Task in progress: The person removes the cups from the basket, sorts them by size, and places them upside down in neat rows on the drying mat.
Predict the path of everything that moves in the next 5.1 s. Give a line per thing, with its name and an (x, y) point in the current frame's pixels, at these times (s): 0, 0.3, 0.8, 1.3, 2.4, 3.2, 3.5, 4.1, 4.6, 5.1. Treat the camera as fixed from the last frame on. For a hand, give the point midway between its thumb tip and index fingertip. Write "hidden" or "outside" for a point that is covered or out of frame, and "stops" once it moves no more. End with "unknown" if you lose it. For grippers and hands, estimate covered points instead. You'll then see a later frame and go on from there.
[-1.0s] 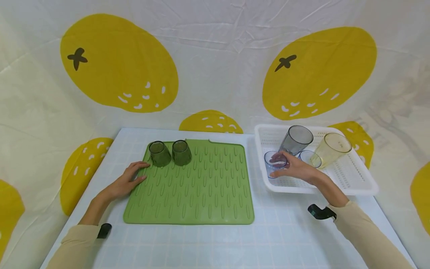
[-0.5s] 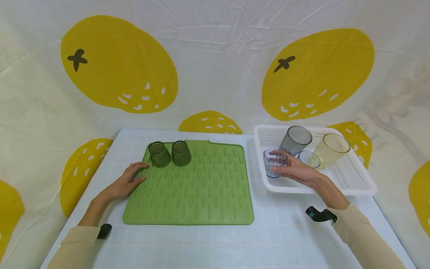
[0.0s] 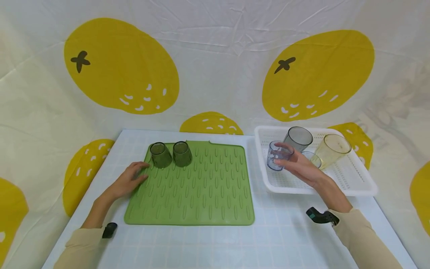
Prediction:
small clear blue cup: (279, 155) (281, 151) (273, 148) (262, 149) (232, 153) (218, 161) (218, 163) (218, 164) (219, 160) (219, 158)
left hand: (145, 171) (141, 163) (148, 156) (163, 153) (198, 152) (220, 154) (223, 159) (216, 156) (211, 161) (212, 165)
right hand: (276, 155) (278, 150) (270, 147) (258, 148) (228, 154) (217, 163) (218, 166) (216, 166) (220, 158) (216, 156)

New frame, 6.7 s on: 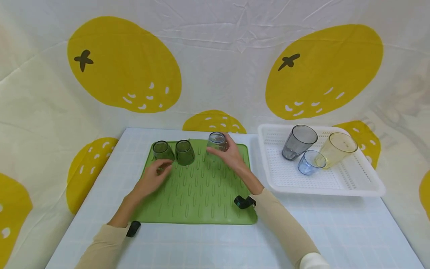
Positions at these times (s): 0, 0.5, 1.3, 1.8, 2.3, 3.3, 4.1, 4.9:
small clear blue cup: (216, 146) (213, 145) (210, 148) (206, 150) stops
left hand: (170, 166) (152, 168) (148, 170) stops
right hand: (211, 141) (207, 141) (203, 145) (200, 148) (202, 149) (213, 153) (240, 149) (277, 145)

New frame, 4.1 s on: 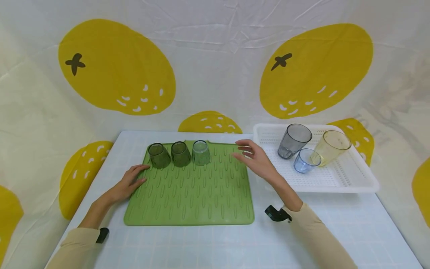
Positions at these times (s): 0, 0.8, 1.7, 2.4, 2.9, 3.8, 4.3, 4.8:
right hand: (235, 149) (272, 144) (304, 148) (309, 156) (307, 162) (298, 166) (298, 167) (298, 160)

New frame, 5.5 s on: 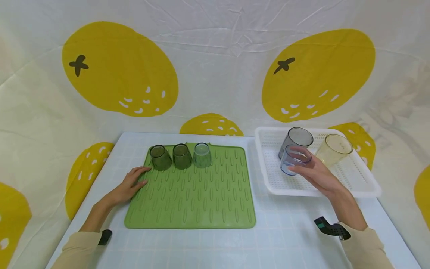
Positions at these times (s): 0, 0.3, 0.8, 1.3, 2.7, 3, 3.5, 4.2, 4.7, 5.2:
small clear blue cup: (295, 160) (288, 159) (278, 156) (269, 153) (228, 157) (222, 160) (218, 164) (221, 165) (224, 163) (225, 162)
left hand: (145, 176) (145, 176) (148, 173) (158, 168) (207, 156) (215, 156) (224, 162) (217, 160) (218, 168) (214, 169)
right hand: (291, 160) (285, 159) (274, 157) (264, 152) (224, 158) (220, 161) (217, 166) (222, 167) (225, 161) (221, 158)

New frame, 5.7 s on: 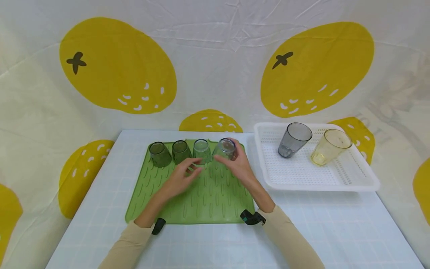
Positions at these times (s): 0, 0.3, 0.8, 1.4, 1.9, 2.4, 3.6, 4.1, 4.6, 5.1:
left hand: (201, 166) (189, 167) (171, 170) (154, 171) (148, 170) (145, 173) stops
right hand: (219, 148) (219, 145) (221, 142) (220, 145) (219, 147) (219, 147) (234, 129) (258, 119) (281, 117) (299, 120)

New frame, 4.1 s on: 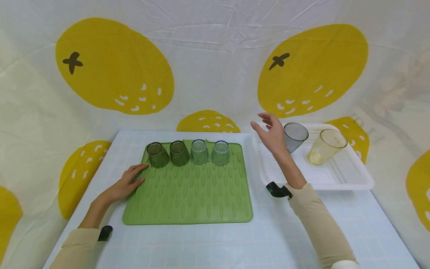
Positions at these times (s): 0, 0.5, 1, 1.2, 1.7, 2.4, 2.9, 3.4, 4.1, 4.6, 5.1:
tall clear gray cup: (293, 138) (293, 138) (293, 138) (293, 138) (290, 140) (291, 140) (291, 140) (290, 138) (283, 137) (273, 138) (258, 143)
right hand: (255, 119) (278, 117) (296, 121) (296, 125) (297, 135) (292, 135) (291, 131) (293, 129) (285, 131) (275, 135) (258, 141)

